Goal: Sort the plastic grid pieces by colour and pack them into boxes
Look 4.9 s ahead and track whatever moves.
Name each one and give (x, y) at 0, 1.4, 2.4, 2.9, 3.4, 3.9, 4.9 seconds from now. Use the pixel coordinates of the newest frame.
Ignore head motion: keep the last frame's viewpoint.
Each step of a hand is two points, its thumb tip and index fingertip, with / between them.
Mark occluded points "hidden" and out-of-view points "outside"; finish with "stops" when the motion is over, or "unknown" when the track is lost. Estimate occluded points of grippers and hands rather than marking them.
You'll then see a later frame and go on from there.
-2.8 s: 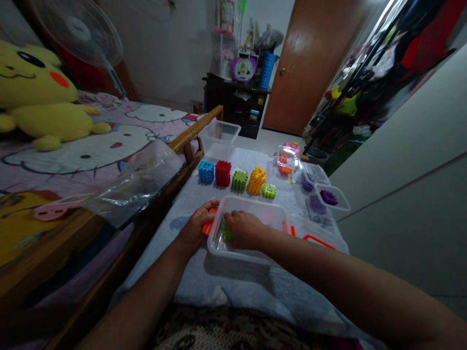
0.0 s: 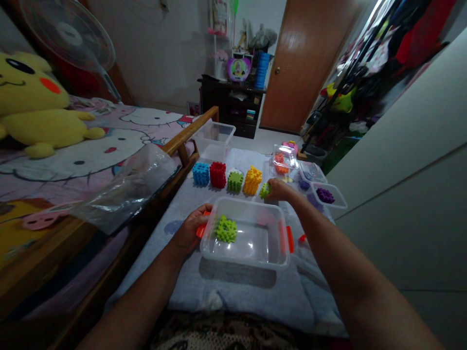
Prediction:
lime green square window grid pieces: (266, 191) (254, 227) (245, 240) (244, 241) (245, 238) (244, 240) (243, 245)
right hand: (267, 199)/(270, 189) (262, 241)/(250, 220) (252, 251)/(247, 233) (250, 252)/(245, 233) (254, 243)/(250, 229) (251, 251)/(248, 232) (252, 243)/(246, 227)

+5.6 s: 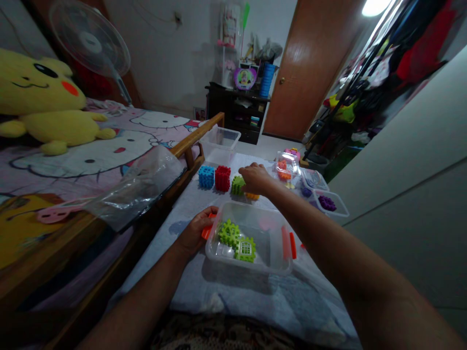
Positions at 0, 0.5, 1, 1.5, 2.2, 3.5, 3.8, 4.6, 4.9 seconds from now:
stack of green toothed grid pieces: (238, 183) (236, 184) (237, 182) (249, 205) (259, 244) (258, 239) (256, 242) stops
right hand: (243, 188)/(241, 178) (237, 190)/(238, 177) (239, 185)/(237, 175) (253, 219)/(247, 199) (264, 237)/(260, 233) (265, 234)/(260, 233) (255, 240)/(252, 239) (260, 239)/(253, 239) (258, 234)/(257, 237)

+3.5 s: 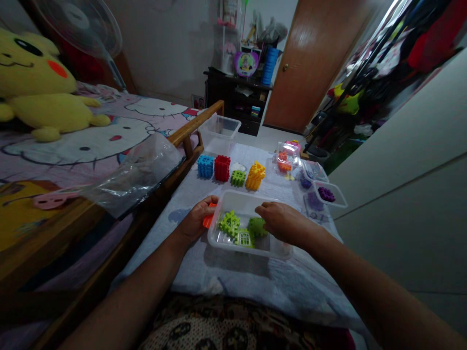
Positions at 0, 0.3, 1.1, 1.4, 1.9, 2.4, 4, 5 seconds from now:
stack of green toothed grid pieces: (258, 227) (255, 230) (257, 231) (256, 231) (255, 236) (260, 239) stops
right hand: (264, 223)/(259, 222) (254, 229)/(251, 228) (259, 228)/(252, 228) (257, 223)/(256, 225) (256, 228)/(256, 229) (261, 232)/(257, 231) unknown

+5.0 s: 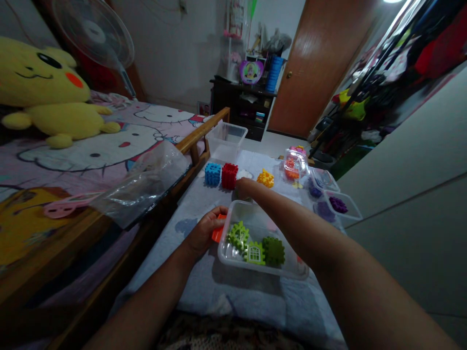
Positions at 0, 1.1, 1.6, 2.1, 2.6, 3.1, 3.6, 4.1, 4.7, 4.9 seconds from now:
stack of green toothed grid pieces: (242, 193) (243, 181) (251, 240) (248, 237) (249, 236) (250, 235) (254, 232) (257, 232) stops
right hand: (242, 200)/(238, 193) (249, 193)/(243, 184) (259, 234)/(252, 228) (250, 230)/(248, 228) (255, 233)/(251, 231) (249, 244)/(252, 232) (257, 239)/(259, 230) (273, 248)/(272, 232) (280, 256)/(276, 245) (278, 253)/(276, 246)

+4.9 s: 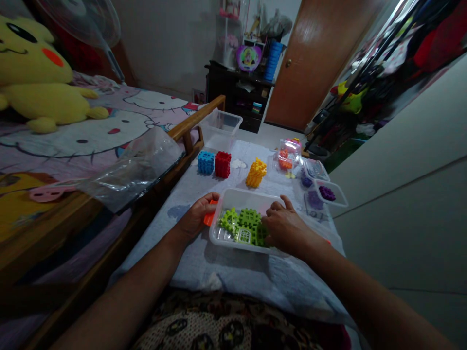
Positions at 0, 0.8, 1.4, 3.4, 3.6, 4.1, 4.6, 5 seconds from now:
clear lid with orange handle: (321, 236) (313, 244) (343, 247) (249, 218) stops
left hand: (218, 210)/(220, 201) (219, 206)/(216, 197) (215, 200)/(216, 195) (218, 211)/(217, 196) (218, 210)/(212, 193) (222, 211)/(218, 194) (218, 211)/(211, 193) (217, 216)/(214, 201)
right hand: (267, 236)/(266, 230) (316, 241)/(310, 234) (353, 244)/(346, 240) (286, 229)/(290, 209) (282, 229)/(292, 208) (279, 229)/(283, 204) (290, 224)/(295, 207) (288, 228)/(283, 228)

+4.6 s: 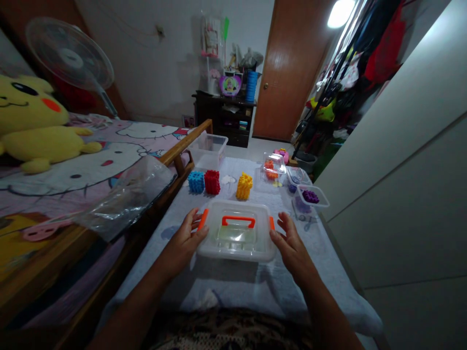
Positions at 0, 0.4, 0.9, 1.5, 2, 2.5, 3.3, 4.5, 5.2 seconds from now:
clear box with orange latches: (236, 235) (236, 231) (251, 168) (250, 137) (247, 148) (248, 153) (246, 150) (234, 150) (234, 150)
clear lid with orange handle: (237, 229) (236, 225) (251, 155) (251, 128) (247, 141) (248, 147) (247, 145) (235, 144) (235, 144)
deep clear plastic tub: (209, 151) (209, 151) (209, 151) (209, 151) (209, 151) (209, 151) (209, 151) (209, 149) (220, 123)
left hand: (207, 226)/(201, 210) (205, 230)/(204, 217) (218, 175)/(218, 164) (228, 142)/(228, 137) (232, 152)/(234, 149) (234, 158)/(235, 156) (235, 162)/(234, 159) (207, 159)/(210, 157) (227, 141)/(231, 136)
right hand: (273, 229)/(280, 213) (271, 232)/(269, 234) (292, 181)/(287, 181) (272, 148)/(274, 147) (258, 159)/(263, 158) (258, 166)/(263, 165) unknown

